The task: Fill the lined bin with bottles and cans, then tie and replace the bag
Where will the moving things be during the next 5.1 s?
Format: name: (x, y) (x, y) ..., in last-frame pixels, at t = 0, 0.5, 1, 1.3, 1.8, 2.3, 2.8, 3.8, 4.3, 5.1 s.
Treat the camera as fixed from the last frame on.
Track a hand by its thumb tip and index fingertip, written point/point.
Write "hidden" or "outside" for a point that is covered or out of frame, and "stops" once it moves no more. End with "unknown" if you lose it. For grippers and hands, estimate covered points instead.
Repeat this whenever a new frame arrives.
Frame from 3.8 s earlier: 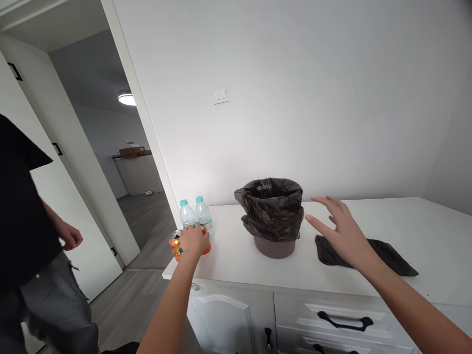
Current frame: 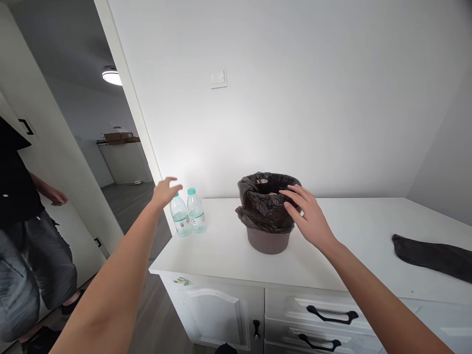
translucent black bin liner: (267, 205) (267, 205) (267, 205) (267, 205) (267, 205) (267, 205) (267, 205) (269, 200) (265, 188) (268, 184)
clear bottle with teal cap: (180, 215) (175, 189) (266, 160) (273, 176) (262, 192) (262, 192) (262, 192) (262, 192) (262, 192) hidden
clear bottle with teal cap: (196, 211) (196, 211) (196, 211) (196, 211) (231, 223) (209, 146) (268, 159) (266, 178) stops
left hand: (183, 184)/(179, 177) (171, 171)/(165, 169) (263, 130)/(266, 121) (280, 162)/(279, 158) (228, 227)/(227, 211) (219, 161)/(212, 155) (282, 176)/(266, 168) (241, 195)/(240, 196) (228, 174)/(230, 171) (236, 172)/(235, 177)
right hand: (286, 202)/(278, 193) (286, 203)/(279, 192) (286, 203)/(278, 192) (285, 202)/(278, 191) (285, 202)/(278, 192) (285, 201)/(278, 191) (284, 200)/(276, 190) (294, 193)/(297, 199) (300, 179)/(303, 177) (296, 169)/(298, 171)

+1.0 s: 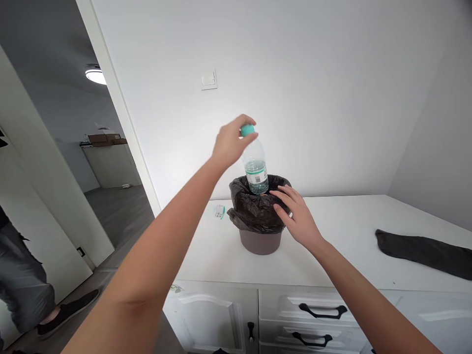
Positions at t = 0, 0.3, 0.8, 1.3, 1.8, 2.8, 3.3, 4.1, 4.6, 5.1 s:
translucent black bin liner: (258, 207) (258, 207) (258, 207) (258, 207) (258, 207) (260, 202) (256, 191) (258, 186) (256, 175) (258, 167)
clear bottle with teal cap: (254, 162) (263, 178) (253, 194) (253, 194) (253, 194) (253, 194) (253, 194) hidden hidden hidden
clear bottle with teal cap: (219, 211) (219, 211) (223, 227) (197, 149) (258, 162) (257, 180) (257, 180) (257, 180) hidden hidden
left hand: (252, 133)/(255, 124) (269, 164)/(269, 160) (220, 231)/(219, 214) (209, 164)/(202, 157) (272, 178)/(257, 170) (232, 197)/(232, 199) (219, 177)/(221, 174) (227, 175)/(226, 180) (222, 158)/(224, 162) (224, 150)/(231, 153)
right hand: (277, 204)/(269, 193) (275, 204)/(269, 193) (275, 204)/(269, 193) (275, 203)/(268, 192) (274, 202)/(267, 192) (285, 194)/(288, 200) (290, 180)/(293, 178) (286, 171)/(288, 172) (289, 159)/(286, 163) (286, 148)/(280, 155)

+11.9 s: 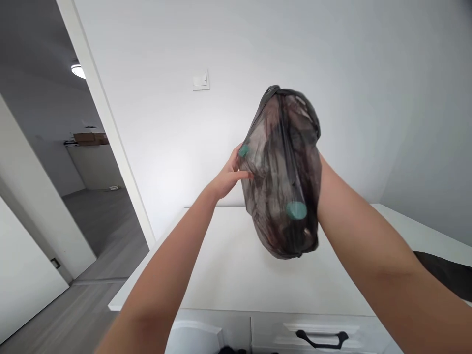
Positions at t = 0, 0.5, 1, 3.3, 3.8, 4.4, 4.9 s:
translucent black bin liner: (282, 175) (232, 202) (222, 233) (220, 254) (224, 246) (227, 255) (225, 259)
left hand: (253, 172)/(250, 141) (201, 181)/(201, 182) (195, 200)/(194, 194) (148, 209)/(145, 210) (175, 205)/(174, 204) (201, 216)/(199, 204) (185, 204)/(192, 205)

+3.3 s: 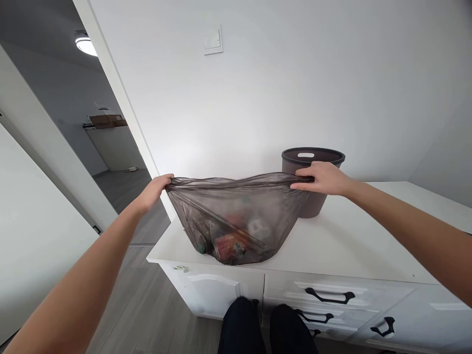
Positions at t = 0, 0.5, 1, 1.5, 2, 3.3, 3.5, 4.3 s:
translucent black bin liner: (236, 218) (240, 213) (242, 220) (241, 223) (244, 224) (250, 225) (249, 229) (248, 231)
left hand: (167, 179)/(165, 179) (192, 175)/(191, 174) (217, 186)/(214, 175) (202, 173)/(207, 175) (216, 206)/(216, 192) (229, 185)/(224, 196) (227, 188)/(222, 196) (240, 188)/(237, 199)
right hand: (292, 183)/(310, 184) (297, 169)/(301, 173) (264, 179)/(263, 172) (263, 183)/(269, 192) (263, 182)/(262, 191) (284, 170)/(276, 186) (269, 175)/(270, 187) (249, 189)/(247, 191)

